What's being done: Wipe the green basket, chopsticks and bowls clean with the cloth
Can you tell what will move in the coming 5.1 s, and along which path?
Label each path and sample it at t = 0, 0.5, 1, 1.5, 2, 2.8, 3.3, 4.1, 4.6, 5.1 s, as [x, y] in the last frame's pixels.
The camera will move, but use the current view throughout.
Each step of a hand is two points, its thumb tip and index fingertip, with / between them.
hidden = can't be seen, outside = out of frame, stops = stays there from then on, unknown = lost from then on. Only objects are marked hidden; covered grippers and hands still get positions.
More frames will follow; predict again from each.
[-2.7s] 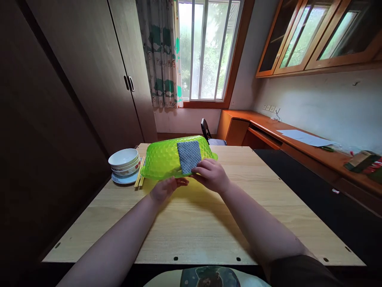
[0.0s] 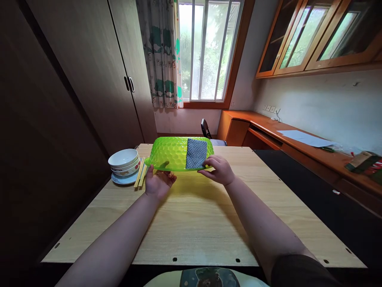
blue-grey cloth: [196, 154] [188, 160] [198, 158] [200, 157] [199, 158] [207, 156] [200, 156] [204, 154] [200, 152] [204, 149]
left hand: [153, 163]/[166, 162] [173, 174]/[182, 172] [171, 177]/[179, 166] [171, 175]/[178, 163] [171, 175]/[178, 163] [171, 176]/[178, 164] [170, 174]/[178, 163] [170, 176]/[178, 165] [167, 175]/[175, 164] [158, 171]/[165, 162]
right hand: [199, 172]/[204, 167] [191, 180]/[196, 175] [202, 161]/[199, 152] [199, 162]/[199, 148] [199, 161]/[195, 150] [207, 158]/[203, 147] [201, 159]/[198, 145] [205, 156]/[203, 141] [194, 164]/[199, 144] [206, 154]/[209, 143]

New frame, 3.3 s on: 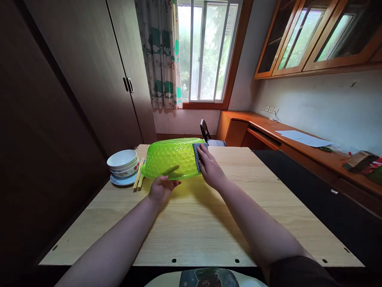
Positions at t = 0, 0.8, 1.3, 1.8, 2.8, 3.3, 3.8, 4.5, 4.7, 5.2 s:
blue-grey cloth: [199, 156] [202, 155] [199, 153] [202, 150] [205, 151] [205, 154] [196, 152] [184, 160] [185, 161] [190, 162]
left hand: [168, 175]/[176, 164] [168, 176]/[177, 165] [166, 176]/[173, 164] [156, 171]/[164, 162] [156, 171]/[165, 163] [151, 167]/[158, 163] [155, 168]/[169, 162] [168, 174]/[174, 171] [168, 175]/[175, 173] [174, 179]/[180, 171]
right hand: [200, 160]/[196, 146] [203, 157]/[201, 142] [193, 165]/[197, 144] [204, 154]/[207, 144] [208, 153]/[205, 150] [211, 170]/[215, 158] [204, 168]/[213, 164] [193, 176]/[193, 173] [194, 182]/[195, 175] [188, 174]/[185, 163]

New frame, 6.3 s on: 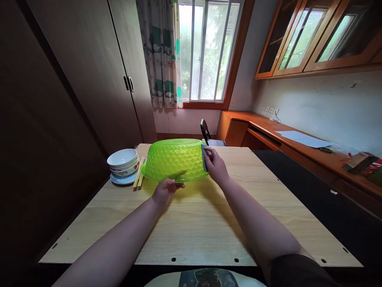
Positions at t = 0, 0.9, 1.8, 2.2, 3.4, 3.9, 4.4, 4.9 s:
blue-grey cloth: [205, 158] [198, 157] [202, 150] [198, 152] [200, 156] [200, 159] [197, 158] [204, 156]
left hand: [174, 180]/[181, 177] [172, 179]/[179, 175] [159, 171]/[170, 165] [160, 164]/[169, 162] [171, 178]/[178, 173] [170, 180]/[174, 179] [170, 179]/[176, 172] [168, 178]/[173, 175]
right hand: [205, 155]/[203, 149] [198, 162]/[194, 154] [203, 166]/[206, 159] [197, 168]/[198, 166] [199, 161]/[199, 149] [198, 161]/[197, 150] [196, 164]/[192, 153] [203, 158]/[201, 148]

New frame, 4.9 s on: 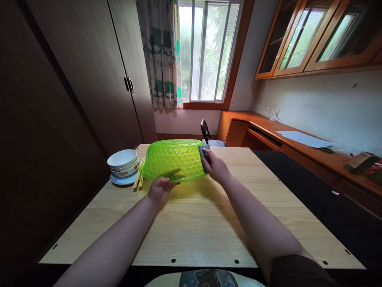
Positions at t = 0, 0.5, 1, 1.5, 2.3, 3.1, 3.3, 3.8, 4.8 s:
green plastic basket: [174, 160] [175, 161] [176, 157] [178, 155] [185, 159] [184, 159] [182, 159] [181, 159] [181, 155]
blue-grey cloth: [204, 156] [207, 155] [202, 153] [198, 151] [194, 162] [195, 160] [207, 154] [211, 153] [213, 182]
left hand: [168, 179]/[173, 175] [168, 179]/[174, 168] [162, 175]/[170, 165] [154, 167]/[166, 161] [177, 177]/[182, 175] [176, 179]/[180, 174] [175, 179]/[179, 173] [172, 177]/[176, 174] [166, 174]/[173, 165]
right hand: [203, 158]/[201, 149] [206, 155]/[205, 147] [208, 159]/[208, 149] [205, 164]/[208, 160] [188, 175]/[189, 171] [189, 172]/[193, 175] [201, 159]/[204, 165] [208, 152]/[213, 147] [209, 173]/[207, 169]

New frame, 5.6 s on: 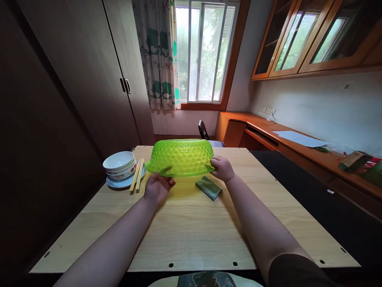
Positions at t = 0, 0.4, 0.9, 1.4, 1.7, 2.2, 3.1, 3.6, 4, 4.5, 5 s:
green plastic basket: [181, 158] [219, 135] [241, 146] [245, 150] stops
blue-grey cloth: [208, 187] [208, 187] [208, 187] [208, 187] [208, 187] [207, 188] [209, 172] [204, 181] [194, 188] [175, 203] [176, 203]
left hand: [160, 172]/[168, 170] [163, 172]/[174, 167] [164, 173]/[174, 168] [167, 173]/[175, 170] [174, 177]/[179, 174] [180, 180]/[184, 180] [178, 177]/[181, 175] [188, 189]/[189, 178] [187, 185]/[189, 180] [184, 181]/[184, 185] [184, 182]/[187, 182]
right hand: [209, 166]/[213, 169] [243, 148]/[243, 153] [254, 156]/[257, 157] [275, 158]/[274, 158] [205, 164]/[209, 166] [211, 183]/[210, 183] [214, 167]/[216, 167] [208, 171]/[210, 170] [200, 179]/[203, 178] [205, 172]/[204, 175] [197, 178]/[192, 179]

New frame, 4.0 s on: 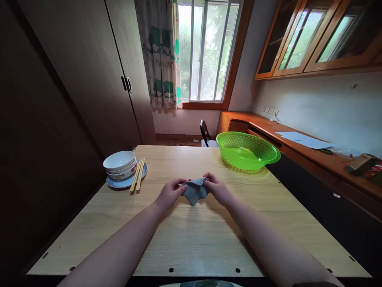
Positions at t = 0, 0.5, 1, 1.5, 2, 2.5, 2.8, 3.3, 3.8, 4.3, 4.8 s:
blue-grey cloth: [195, 191] [176, 206] [177, 206] [184, 205] [188, 201] [193, 198] [192, 196] [192, 188] stops
left hand: [188, 187]/[190, 182] [185, 182]/[185, 186] [185, 184]/[188, 183] [184, 191]/[188, 183] [188, 204]/[192, 194] [185, 230]/[196, 209] [188, 211]/[190, 211] [191, 197]/[191, 187] [183, 192]/[188, 186] [184, 192]/[186, 188] [187, 192]/[187, 191]
right hand: [201, 180]/[204, 180] [206, 173]/[206, 176] [198, 180]/[193, 181] [201, 183]/[201, 176] [196, 192]/[196, 186] [201, 188]/[198, 183] [196, 199]/[197, 201] [197, 194]/[197, 195] [205, 184]/[206, 185] [198, 200]/[203, 201] [189, 217]/[195, 217]

